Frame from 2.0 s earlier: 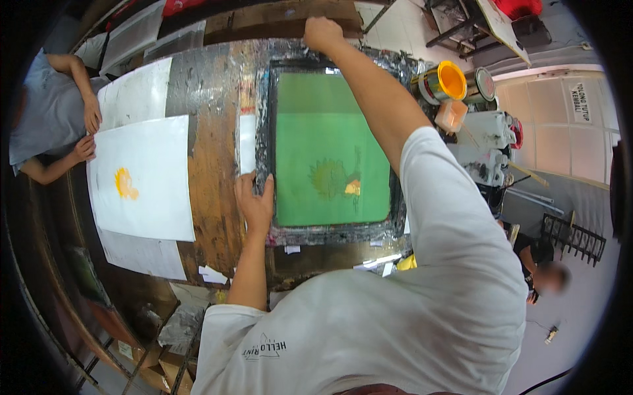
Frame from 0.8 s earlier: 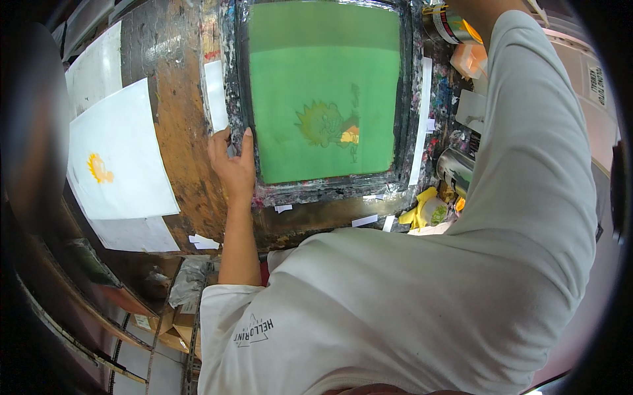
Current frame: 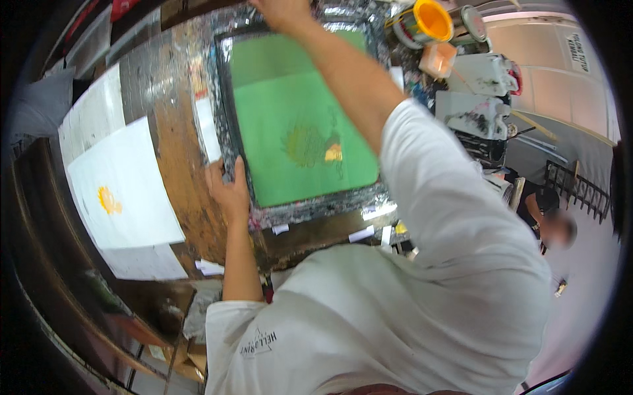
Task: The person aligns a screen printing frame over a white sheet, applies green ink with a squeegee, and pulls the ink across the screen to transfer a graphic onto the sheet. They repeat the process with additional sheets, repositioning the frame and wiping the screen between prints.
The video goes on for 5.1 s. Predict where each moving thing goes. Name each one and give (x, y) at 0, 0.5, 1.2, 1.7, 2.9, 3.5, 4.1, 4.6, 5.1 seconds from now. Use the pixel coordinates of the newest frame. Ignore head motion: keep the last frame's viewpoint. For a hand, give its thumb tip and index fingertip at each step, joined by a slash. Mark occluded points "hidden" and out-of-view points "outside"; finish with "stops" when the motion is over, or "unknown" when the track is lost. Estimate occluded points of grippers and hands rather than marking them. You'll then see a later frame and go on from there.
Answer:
right hand: (253, 3)/(266, 3) outside outside outside (372, 4)/outside (381, 7)/outside (372, 2)/(378, 1) (374, 3)/(382, 5) outside/(384, 7)

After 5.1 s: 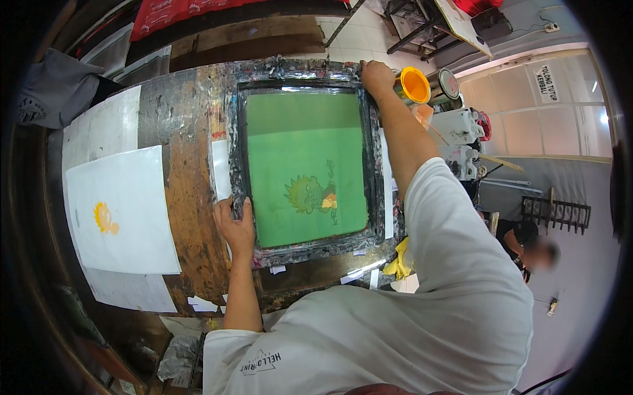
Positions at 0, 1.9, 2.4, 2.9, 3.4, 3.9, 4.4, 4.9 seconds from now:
right hand: (361, 61)/(370, 71) (321, 60)/(324, 59) (320, 55)/(331, 56) (324, 56)/(325, 52) (318, 54)/(324, 54) (319, 56)/(327, 60) (325, 62)/(329, 61) (329, 65)/(337, 56)

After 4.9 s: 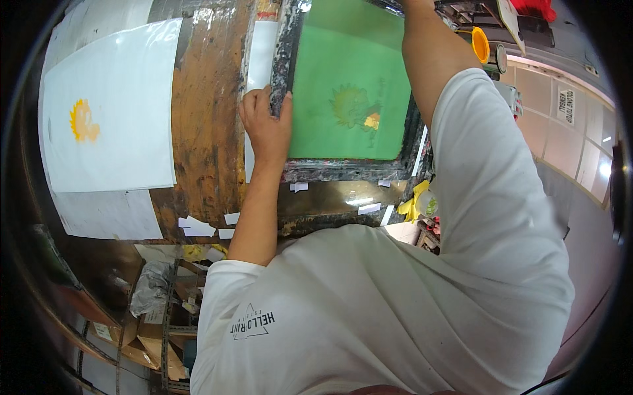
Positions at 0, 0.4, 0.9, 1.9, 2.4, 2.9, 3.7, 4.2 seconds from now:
green screen printing frame: (348, 81) (348, 79) (342, 78) (365, 89) (358, 84) (356, 83) (352, 80) (345, 82)
small thin metal pin: hidden hidden hidden (370, 175) (387, 166) (371, 172) (380, 175) (368, 179)
left hand: (290, 98)/(271, 88) (286, 95)/(267, 86) (268, 89)/(245, 76) (269, 176)/(246, 158) (268, 178)/(240, 156) (275, 181)/(249, 170) (273, 180)/(250, 176) (269, 173)/(237, 145)
right hand: outside outside (459, 83)/(445, 76) (371, 182)/(378, 175) (382, 176)/(387, 167) (371, 175)/(377, 170) (381, 180)/(382, 176) (373, 181)/(377, 177)

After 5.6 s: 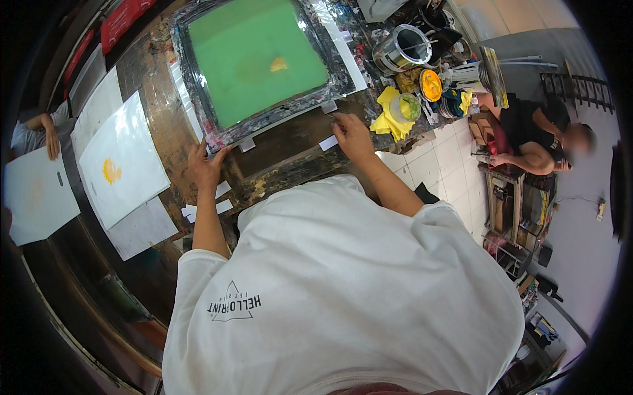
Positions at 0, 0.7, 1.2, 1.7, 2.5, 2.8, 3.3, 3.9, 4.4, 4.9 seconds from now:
small thin metal pin: (331, 117) hidden hidden (324, 117) (329, 129) (359, 114) (357, 110) (299, 123) (304, 123) (311, 117)
left hand: (229, 147)/(205, 139) (224, 147)/(200, 141) (221, 147)/(199, 141) (224, 147)/(201, 139) (228, 145)/(202, 136) (260, 134)/(247, 122) (347, 103)/(349, 106) (285, 113)/(287, 118) (287, 114)/(288, 119) (297, 107)/(298, 113)
right hand: (334, 127)/(337, 115) (318, 126)/(327, 105) (316, 127)/(325, 113) (331, 132)/(330, 119) (336, 133)/(337, 130) (363, 123)/(365, 113) (367, 119)/(369, 101) (430, 44)/(431, 39) (416, 44)/(416, 42) (423, 46)/(425, 44)

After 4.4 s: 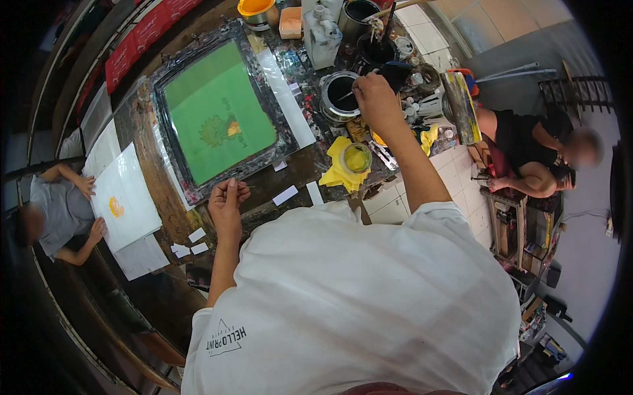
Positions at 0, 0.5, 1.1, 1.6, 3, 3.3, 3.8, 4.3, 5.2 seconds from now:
long ink stirring stick: (349, 94) (355, 93) (364, 84) (364, 77) (362, 93) (365, 89) (364, 96) stops
small thin metal pin: (248, 187) (254, 181) (258, 179) (257, 180) (258, 181) (264, 175) (291, 148) (298, 148) (334, 93)
left hand: (231, 181)/(236, 183) (239, 175)/(243, 177) (242, 171)/(246, 175) (240, 173)/(245, 176) (242, 173)/(247, 176) (245, 165)/(251, 167) (277, 144)/(283, 143) (286, 146)/(295, 144) (260, 200)/(262, 199)
right hand: (356, 90)/(357, 86) (363, 91)/(366, 88) (393, 81)/(396, 78) (395, 76)/(399, 74) (396, 90)/(400, 89) (390, 84)/(391, 84) (312, 156)/(307, 140) (309, 152)/(303, 145) (334, 94)/(335, 91)

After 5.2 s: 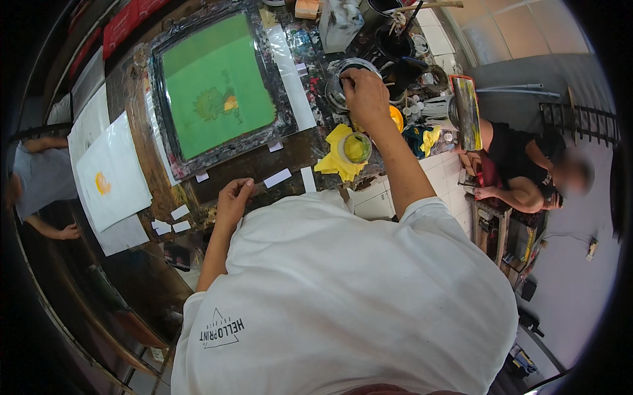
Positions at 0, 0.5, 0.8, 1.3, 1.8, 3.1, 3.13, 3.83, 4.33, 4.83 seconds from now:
small thin metal pin: (343, 79) (343, 78) (314, 127) (283, 151) (285, 151) (280, 148) stops
left hand: (251, 181)/(252, 181) (250, 177)/(251, 177) (250, 179)/(248, 175) (264, 181)/(263, 160) (282, 169)/(276, 140) (269, 192)/(268, 166) (268, 193)/(267, 167) stops
right hand: (344, 80)/(344, 77) (348, 80)/(348, 76) (321, 129)/(319, 123) (287, 157)/(285, 151) (291, 158)/(290, 152) (284, 154)/(283, 148) (284, 154)/(283, 148) stops

